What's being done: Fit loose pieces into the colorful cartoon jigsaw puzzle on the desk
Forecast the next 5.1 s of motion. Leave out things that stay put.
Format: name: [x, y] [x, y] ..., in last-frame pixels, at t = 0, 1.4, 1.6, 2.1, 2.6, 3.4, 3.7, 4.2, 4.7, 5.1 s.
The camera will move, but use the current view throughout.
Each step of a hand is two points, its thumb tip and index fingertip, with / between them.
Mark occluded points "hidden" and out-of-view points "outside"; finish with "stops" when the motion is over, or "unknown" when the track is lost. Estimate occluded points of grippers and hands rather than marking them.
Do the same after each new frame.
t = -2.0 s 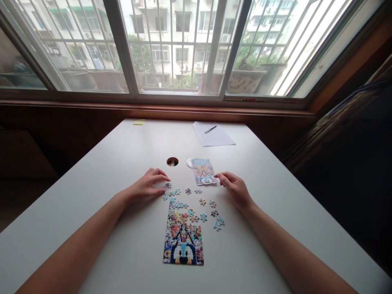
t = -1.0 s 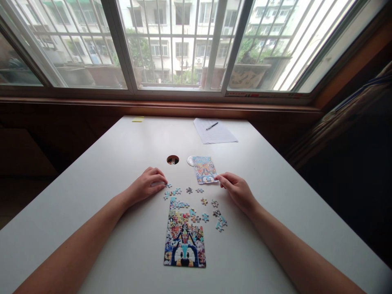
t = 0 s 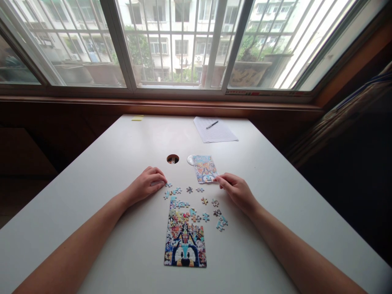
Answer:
small blue patterned puzzle piece: [169, 185] [169, 186] [169, 186] [168, 187] [166, 185] [179, 207] [179, 206] [175, 199] stops
left hand: [164, 184]/[167, 184] [166, 185]/[166, 184] [166, 185]/[165, 185] [164, 185]/[165, 184] [164, 184]/[165, 180] [177, 206]/[178, 202] [178, 207]/[178, 203] [174, 202]/[175, 199] [176, 206]/[171, 201] [177, 206]/[171, 202]
right hand: [219, 178]/[216, 183] [218, 179]/[216, 186] [218, 179]/[215, 185] [218, 179]/[215, 185] [217, 179]/[216, 186] [217, 180]/[215, 186] [217, 180]/[216, 187] [217, 180]/[216, 187] [216, 183]/[214, 188] [202, 206]/[197, 205]

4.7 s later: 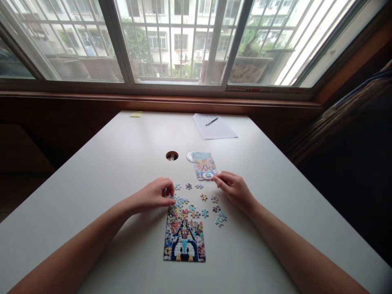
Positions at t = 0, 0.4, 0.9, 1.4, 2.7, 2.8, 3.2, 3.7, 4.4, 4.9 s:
left hand: [175, 202]/[170, 197] [177, 202]/[171, 198] [168, 199]/[166, 196] [167, 198]/[164, 197] [163, 200]/[160, 197] [163, 200]/[160, 197] [162, 201]/[159, 197] [161, 200]/[156, 196] stops
right hand: [215, 179]/[214, 184] [201, 202]/[197, 201] [204, 205]/[200, 205] [204, 207]/[201, 209] [204, 207]/[202, 209] [204, 207]/[202, 209] [205, 208]/[203, 210] [209, 197]/[204, 199] [206, 200]/[203, 201] [206, 201]/[202, 203]

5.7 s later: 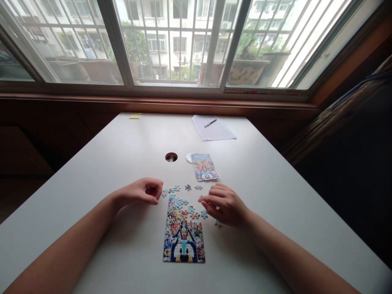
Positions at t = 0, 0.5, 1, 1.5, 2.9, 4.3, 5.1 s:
light blue puzzle piece: [164, 194] [164, 194] [164, 194] [164, 194] [165, 193] [166, 192] [174, 190]
left hand: [158, 204]/[155, 200] [159, 204]/[154, 201] [159, 204]/[155, 201] [160, 205]/[156, 202] [163, 194]/[170, 190] [164, 190]/[165, 189] [174, 188]/[172, 189]

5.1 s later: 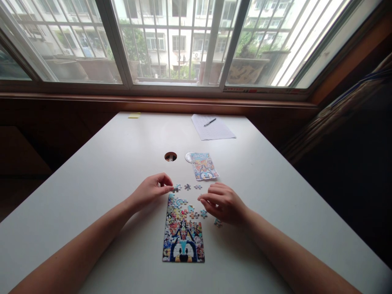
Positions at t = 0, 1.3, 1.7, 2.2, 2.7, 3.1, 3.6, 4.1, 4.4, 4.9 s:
light blue puzzle piece: [173, 189] [170, 189] [171, 193] [176, 195] stops
left hand: [174, 188]/[172, 188] [167, 188]/[170, 190] [166, 195]/[173, 195] [167, 197]/[175, 197] stops
right hand: [203, 200]/[201, 202] [184, 193]/[184, 195] [183, 195]/[183, 197] [182, 196]/[183, 197] [184, 198]/[182, 199] [184, 200]/[181, 200] [185, 200]/[183, 201] [190, 195]/[187, 196] [191, 198]/[190, 201] [189, 201]/[181, 197]

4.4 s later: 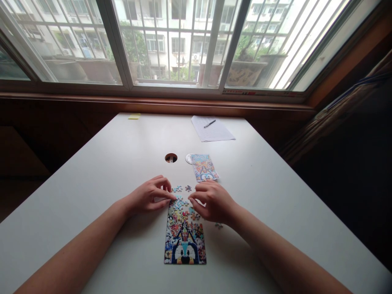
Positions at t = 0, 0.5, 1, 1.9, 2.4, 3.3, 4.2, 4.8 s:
turquoise multicolored puzzle piece: hidden hidden hidden [222, 219] [222, 219] [220, 218] [208, 214] [207, 213]
left hand: [167, 200]/[178, 201] [167, 200]/[178, 201] [168, 200]/[178, 201] [166, 189]/[175, 187] [164, 181]/[170, 180] [164, 183]/[171, 184] [168, 202]/[180, 201] [167, 202]/[180, 201]
right hand: [193, 200]/[192, 203] [190, 203]/[182, 199] [191, 203]/[182, 200] [209, 179]/[202, 178] [224, 202]/[218, 204] [226, 216]/[221, 214] [209, 218]/[204, 212] [210, 217]/[205, 212]

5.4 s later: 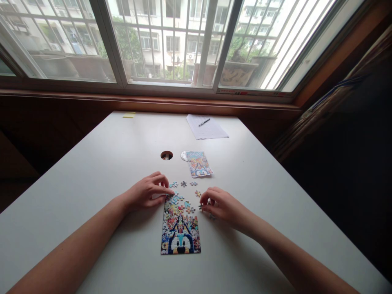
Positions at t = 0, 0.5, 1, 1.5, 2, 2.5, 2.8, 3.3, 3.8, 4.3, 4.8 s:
bright blue puzzle piece: [187, 204] [187, 204] [187, 204] [187, 203] [188, 202] [191, 194] stops
left hand: [163, 196]/[175, 195] [163, 197]/[176, 195] [164, 195]/[175, 194] [163, 186]/[171, 186] [162, 185]/[171, 185] [162, 185]/[171, 186] [162, 185]/[171, 186] [162, 183]/[171, 184] [161, 179]/[169, 179] stops
right hand: [204, 207]/[202, 206] [210, 203]/[207, 203] [195, 201]/[189, 200] [192, 199]/[187, 199] [192, 200]/[187, 201] [193, 195]/[194, 193] [196, 194]/[194, 191] [213, 177]/[209, 177] [203, 185]/[198, 182] [201, 185]/[196, 182] [200, 187]/[194, 185]

